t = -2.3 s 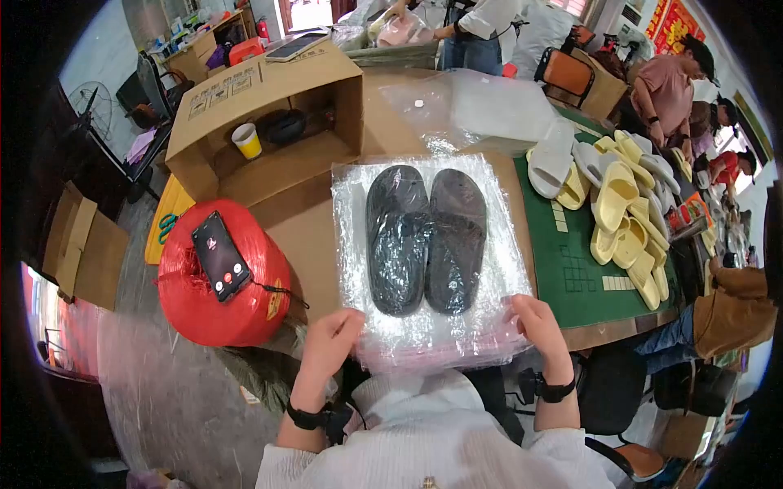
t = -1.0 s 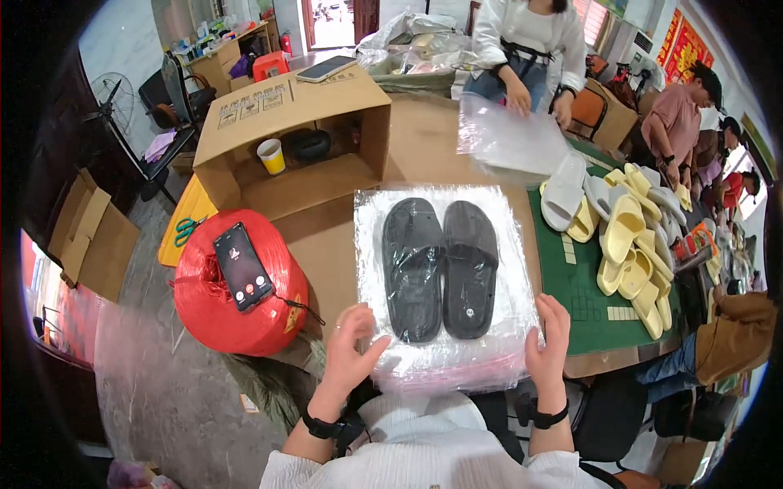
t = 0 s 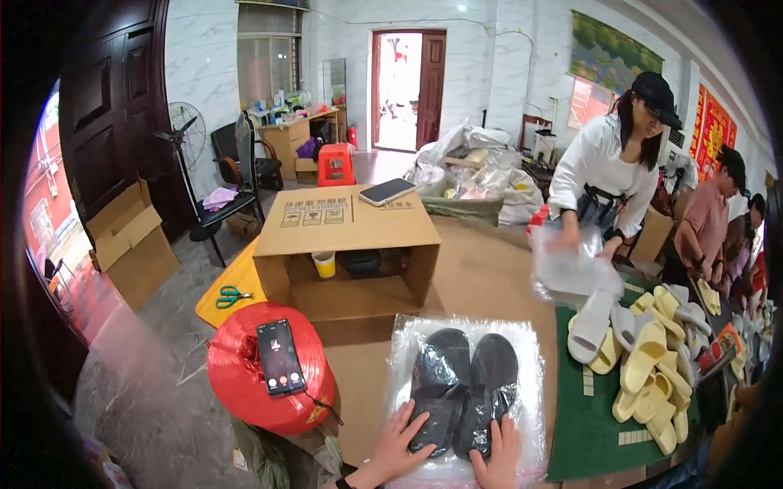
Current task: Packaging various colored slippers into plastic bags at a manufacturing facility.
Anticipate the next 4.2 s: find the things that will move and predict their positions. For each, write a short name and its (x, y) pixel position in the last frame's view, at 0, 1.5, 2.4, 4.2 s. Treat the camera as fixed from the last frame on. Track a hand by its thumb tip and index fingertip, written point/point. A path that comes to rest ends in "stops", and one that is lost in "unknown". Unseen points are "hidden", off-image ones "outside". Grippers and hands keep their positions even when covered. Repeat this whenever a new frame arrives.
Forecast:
black slippers in a clear plastic bag: (465, 394) (465, 394) (468, 392) (534, 406)
left hand: (434, 446)/(428, 415) (430, 438)/(407, 404) (436, 439)/(414, 410) (449, 484)/(460, 453)
right hand: (473, 453)/(498, 420) (474, 450)/(498, 421) (475, 449)/(499, 420) (507, 473)/(526, 455)

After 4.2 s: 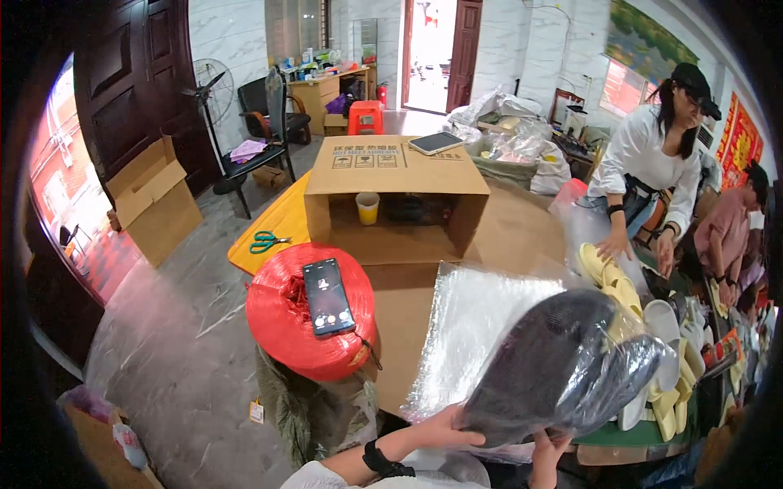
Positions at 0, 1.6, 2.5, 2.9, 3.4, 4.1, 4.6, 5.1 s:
black slippers in a clear plastic bag: (563, 364) (296, 383) hidden hidden hidden hidden hidden hidden
light grey slipper: (662, 342) (662, 342) (662, 342) (662, 342) (592, 358) (583, 375) (626, 325) (652, 289)
light grey slipper: hidden hidden (592, 382) (592, 382) (592, 382) (592, 382) (582, 368) (570, 351)
left hand: (483, 434)/(493, 403) (294, 394)/(286, 392) (452, 433)/(465, 406) (463, 415)/(471, 385) stops
right hand: (527, 434)/(546, 418) (499, 417)/(505, 396) (483, 418)/(494, 396) (583, 382)/(598, 361) (579, 392)/(585, 373) (606, 411)/(623, 396) (626, 344)/(635, 337) (681, 295)/(672, 286)

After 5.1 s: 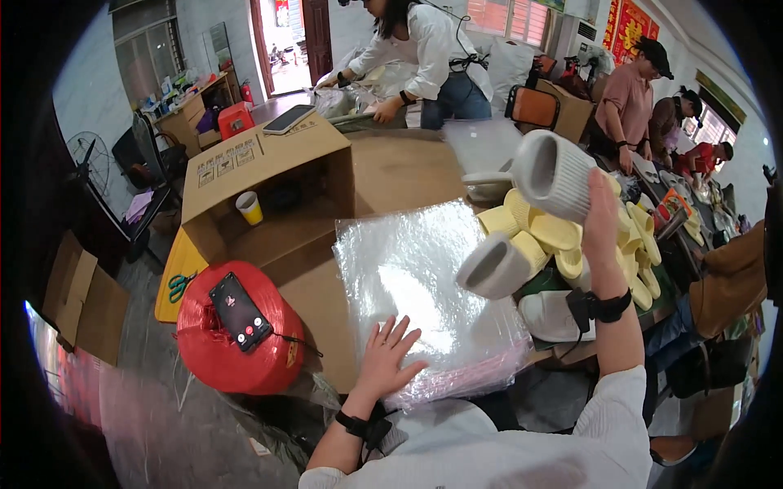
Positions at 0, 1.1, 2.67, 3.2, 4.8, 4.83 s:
light grey slipper: (557, 177) (427, 296) (455, 317) (455, 327) stops
light grey slipper: (493, 267) (452, 243) (495, 287) (494, 299) stops
right hand: (592, 174)/(580, 168) (442, 275)/(446, 265) (478, 308)/(486, 307) (475, 330)/(484, 314) stops

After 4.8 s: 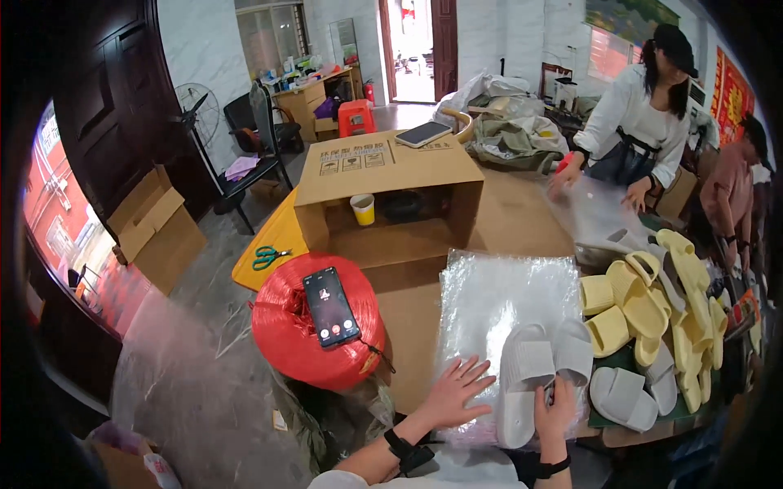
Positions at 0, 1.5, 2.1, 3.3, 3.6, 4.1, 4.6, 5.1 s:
light grey slipper: (524, 381) (525, 379) (524, 379) (522, 380) (531, 377) (572, 423) (578, 426) (589, 438)
light grey slipper: (571, 364) (573, 363) (569, 365) (570, 363) (573, 361) (616, 392) (626, 399) (629, 402)
right hand: (540, 390)/(557, 376) (544, 389)/(558, 376) (537, 391)/(552, 378) (536, 387)/(552, 376) (547, 382)/(555, 383) (589, 419)/(591, 408) (602, 423)/(603, 412) (608, 431)/(609, 421)

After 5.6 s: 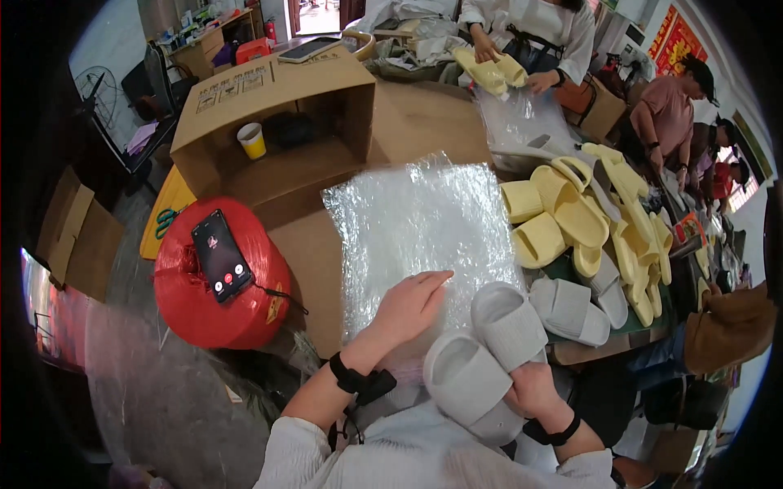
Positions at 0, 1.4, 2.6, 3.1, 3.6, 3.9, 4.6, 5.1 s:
light grey slipper: (471, 388) (398, 251) stops
light grey slipper: (511, 336) (453, 249) stops
left hand: (441, 291)/(450, 274) (361, 339)/(364, 306) (350, 319)/(346, 312) (422, 334)/(427, 299) (422, 336)/(425, 301) (421, 336)/(425, 305) unknown
right hand: (499, 386)/(501, 367) (455, 371)/(451, 347) (491, 296)/(495, 310) (501, 298)/(508, 286) (445, 307)/(462, 270) stops

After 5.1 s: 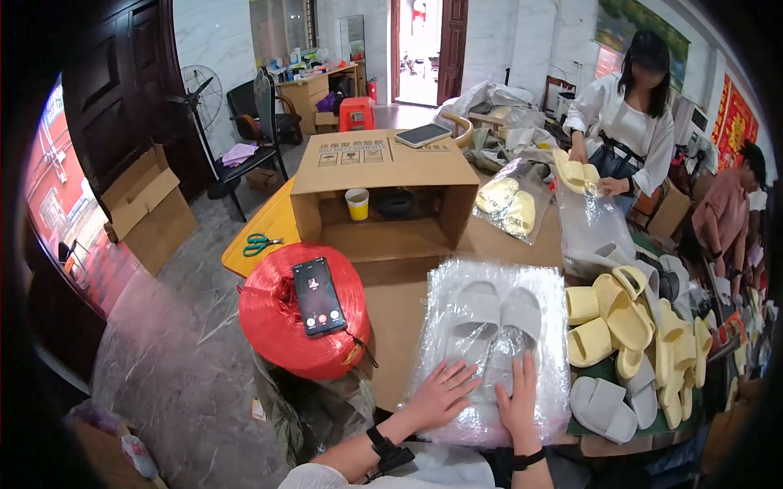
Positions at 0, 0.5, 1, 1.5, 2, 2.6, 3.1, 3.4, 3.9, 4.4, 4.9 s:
light grey slipper: (471, 333) (471, 333) (471, 333) (471, 333) (473, 335) (479, 338) (488, 346) (490, 331) (489, 346) (456, 385) (247, 422)
light grey slipper: (515, 339) (515, 339) (515, 339) (515, 339) (516, 348) (529, 352) (549, 362) (538, 348) (552, 361) (548, 408) (290, 443)
clear plastic bag: (492, 346) (492, 346) (492, 346) (492, 346) (493, 349) (502, 349) (516, 356) (509, 346) (518, 355) (501, 393) (272, 433)
left hand: (468, 402)/(481, 379) (469, 401)/(482, 378) (467, 402)/(480, 379) (467, 401)/(480, 378) (466, 405)/(478, 382) (461, 392)/(429, 343) (470, 401)/(464, 379) (462, 372)/(436, 332) (469, 404)/(463, 380) (438, 442)/(445, 415) (239, 458)/(242, 442)
right hand: (498, 386)/(517, 360) (500, 386)/(518, 360) (499, 387)/(517, 361) (507, 387)/(532, 360) (512, 384)/(538, 366) (517, 393)/(531, 380) (525, 410)/(549, 390) (522, 389)/(536, 373) (524, 409)/(548, 390) (497, 436)/(517, 419) (500, 409)/(508, 389)

